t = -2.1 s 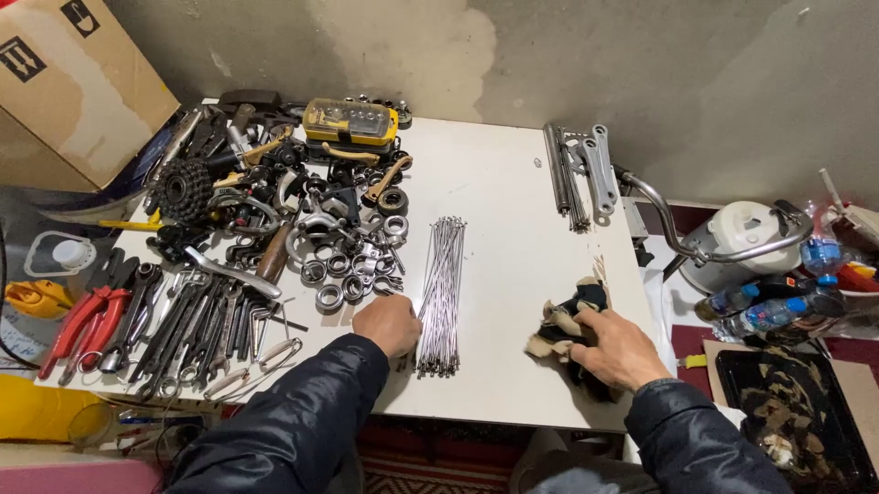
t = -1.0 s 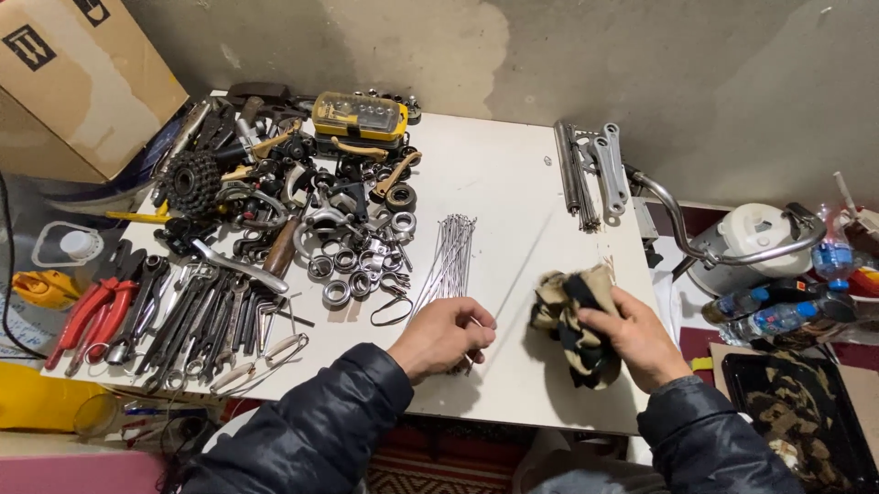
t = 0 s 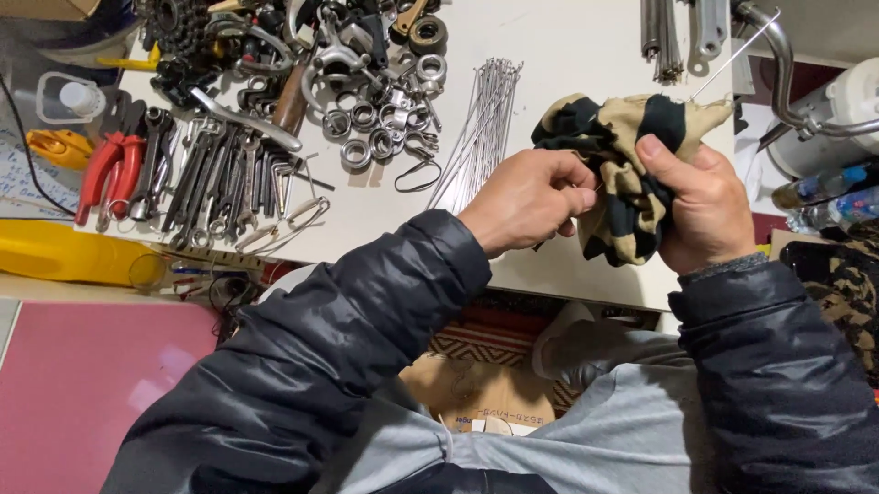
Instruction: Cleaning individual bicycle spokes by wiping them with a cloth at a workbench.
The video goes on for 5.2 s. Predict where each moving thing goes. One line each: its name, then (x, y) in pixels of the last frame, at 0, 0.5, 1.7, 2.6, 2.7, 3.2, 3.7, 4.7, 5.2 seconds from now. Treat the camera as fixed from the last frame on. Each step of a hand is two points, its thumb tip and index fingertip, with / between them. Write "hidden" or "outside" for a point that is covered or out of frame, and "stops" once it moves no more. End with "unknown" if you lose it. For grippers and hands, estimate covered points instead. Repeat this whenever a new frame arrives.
black and tan striped cloth: (621, 167) (624, 166) (672, 140) (604, 177) (615, 166) (646, 171) (639, 150) (639, 140) (629, 142)
thin silver bicycle spoke: (673, 113) (689, 108) (644, 153) (645, 130) (647, 127) (629, 106) (629, 104) (647, 127) (635, 99)
left hand: (594, 196)/(593, 203) (591, 182)/(588, 185) (558, 206)/(557, 210) (556, 177)/(564, 186) (569, 180)/(574, 187) (559, 176)/(559, 179) (563, 173)/(562, 175) (569, 186)/(572, 186) (607, 164)/(581, 142)
right hand: (639, 139)/(618, 136) (641, 136)/(619, 122) (723, 77)/(697, 82) (605, 142)/(595, 144) (614, 116)/(603, 116) (639, 171)/(663, 177) (669, 154)/(685, 124) (684, 87)/(675, 88) (694, 99)/(676, 92)

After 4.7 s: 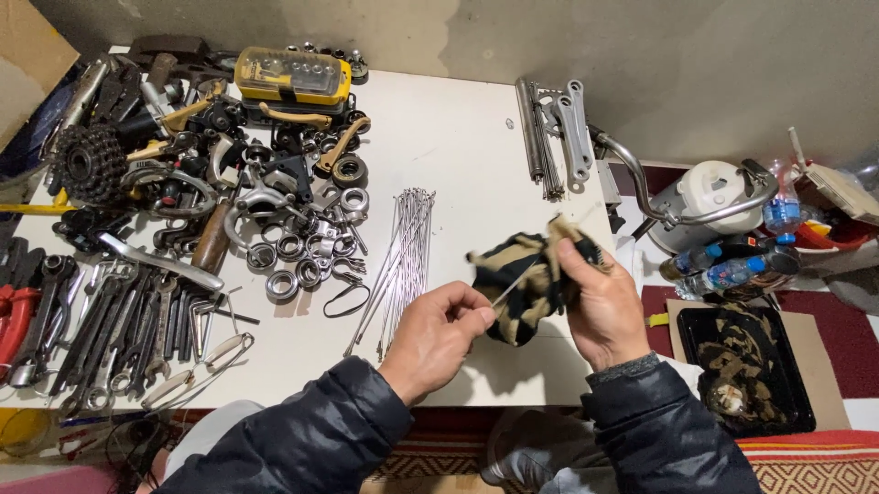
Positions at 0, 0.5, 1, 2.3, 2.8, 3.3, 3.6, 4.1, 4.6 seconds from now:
black and tan striped cloth: (533, 277) (526, 276) (498, 281) (521, 277) (545, 278) (550, 277) (532, 285) (549, 279) (566, 272)
thin silver bicycle spoke: (538, 261) (525, 239) (507, 216) (550, 247) (548, 276) (555, 271) (537, 273) (543, 274) (555, 278)
left hand: (484, 314)/(487, 312) (511, 298)/(489, 271) (516, 285)/(511, 287) (500, 295)/(512, 298) (488, 319)/(498, 315) (488, 327)/(505, 326) (481, 320)/(489, 318) (475, 319)/(486, 321) (482, 324)/(497, 330)
right hand: (558, 237)/(552, 236) (568, 244)/(554, 239) (502, 319)/(525, 251) (539, 252)/(529, 242) (583, 232)/(569, 225) (595, 225)/(595, 227) (571, 242)/(557, 236) (595, 233)/(582, 228) (609, 222)/(608, 225)

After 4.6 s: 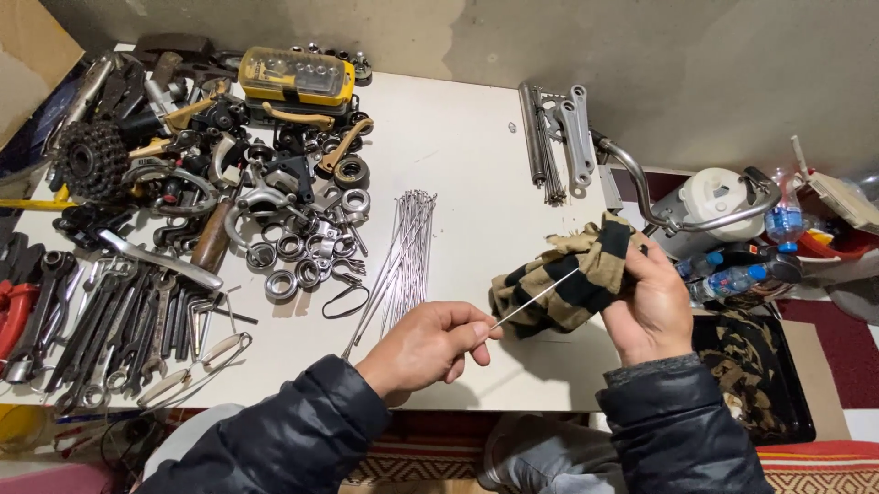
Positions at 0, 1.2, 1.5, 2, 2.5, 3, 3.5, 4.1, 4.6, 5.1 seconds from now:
black and tan striped cloth: (569, 277) (504, 303) (572, 277) (508, 311) (518, 305) (561, 286) (532, 295) (504, 316) (563, 288) (534, 296)
thin silver bicycle spoke: (558, 283) (543, 255) (558, 284) (541, 261) (540, 266) (546, 282) (537, 275) (536, 262) (548, 286) (542, 276)
left hand: (483, 328)/(498, 334) (480, 306)/(493, 310) (480, 338)/(490, 340) (483, 325)/(478, 318) (479, 325)/(479, 321) (475, 335)/(471, 340) (480, 319)/(492, 322) (476, 324)/(479, 317) (474, 343)/(482, 343) (474, 335)/(484, 335)
right hand: (614, 228)/(612, 230) (522, 273)/(532, 250) (620, 226)/(626, 223) (527, 263)/(531, 245) (532, 258)/(535, 248) (612, 235)/(614, 228) (571, 240)/(576, 228) (512, 276)/(521, 259) (612, 228)/(616, 224) (575, 237)/(574, 232)

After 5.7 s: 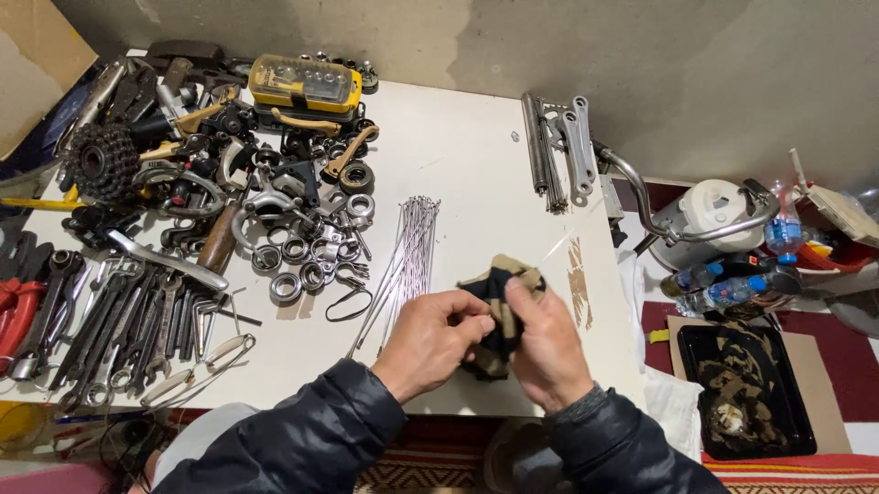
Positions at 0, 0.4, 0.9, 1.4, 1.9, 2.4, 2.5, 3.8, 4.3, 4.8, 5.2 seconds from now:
black and tan striped cloth: (500, 313) (561, 282) (520, 293) (504, 293) (547, 294) (496, 303) (498, 307) (517, 279) (497, 281) (523, 270) (484, 290)
thin silver bicycle spoke: (536, 269) (560, 299) (539, 289) (531, 263) (533, 277) (520, 223) (518, 221) (522, 277) (529, 274) (525, 273) (504, 267)
left hand: (493, 321)/(492, 323) (504, 354)/(500, 364) (496, 333)/(496, 339) (492, 315)/(499, 311) (471, 323)/(479, 323) (512, 304)/(500, 295) (504, 299)/(496, 294) (474, 318)/(484, 326) (473, 315)/(482, 324) (468, 319)/(477, 325) (444, 313)/(460, 325)
right hand: (512, 280)/(495, 258) (618, 238)/(604, 227) (559, 252)/(546, 237) (522, 269)/(490, 261) (605, 236)/(579, 229) (495, 271)/(482, 270) (500, 288)/(496, 273) (516, 254)/(537, 231) (513, 279)/(533, 243) (529, 275)/(546, 246) (506, 334)/(474, 281)

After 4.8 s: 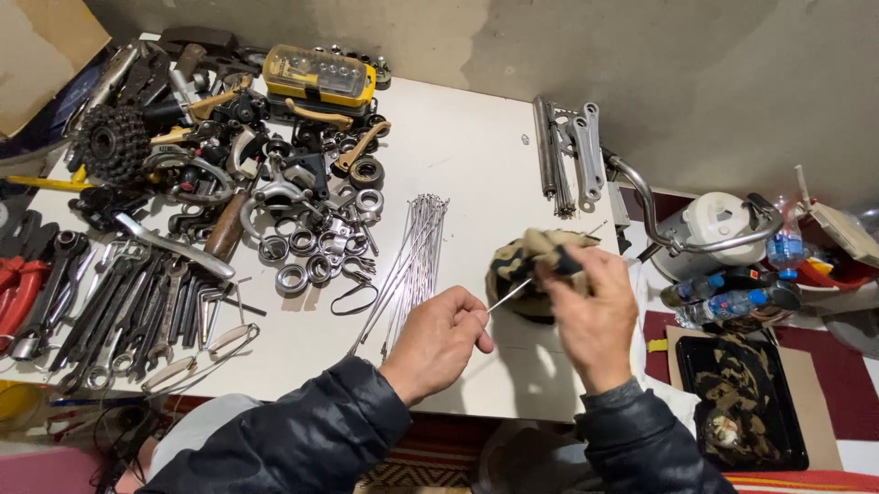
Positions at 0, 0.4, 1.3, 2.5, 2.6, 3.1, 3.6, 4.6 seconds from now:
black and tan striped cloth: (536, 272) (496, 290) (520, 279) (541, 277) (539, 277) (518, 280) (485, 285) (504, 285)
thin silver bicycle spoke: (538, 274) (517, 267) (533, 273) (538, 285) (538, 284) (531, 283) stops
left hand: (480, 318)/(488, 324) (455, 311)/(470, 323) (478, 313)/(487, 319) (464, 318)/(473, 328) (463, 317)/(473, 325) (459, 312)/(466, 315) (465, 308)/(475, 319) (465, 307)/(472, 323)
right hand: (541, 277)/(560, 249) (516, 335)/(487, 281) (564, 288)/(549, 249) (594, 277)/(571, 250) (586, 278)/(565, 252) (572, 282)/(547, 251) (515, 313)/(482, 293) (561, 284)/(537, 254)

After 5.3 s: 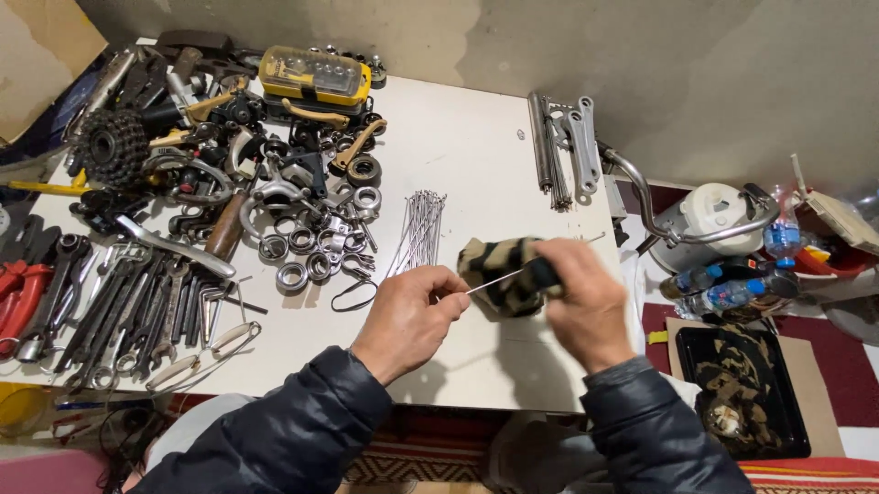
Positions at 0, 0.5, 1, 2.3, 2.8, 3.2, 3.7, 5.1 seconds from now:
black and tan striped cloth: (505, 274) (481, 273) (530, 264) (526, 284) (527, 292) (534, 291) (500, 298) (537, 267)
thin silver bicycle spoke: (527, 266) (526, 264) (504, 215) (532, 203) (528, 225) (526, 222) (492, 174) (548, 257)
left hand: (462, 297)/(467, 297) (458, 295)/(469, 300) (472, 281)/(461, 274) (494, 276)/(491, 274) (510, 272)/(502, 268) (510, 269)/(504, 270) (491, 231)/(485, 232) (484, 289)/(488, 301)
right hand: (554, 280)/(532, 250) (509, 307)/(473, 279) (550, 258)/(571, 237) (604, 280)/(588, 263) (594, 258)/(578, 233) (587, 250)/(565, 229) (524, 319)/(528, 268) (544, 269)/(525, 271)

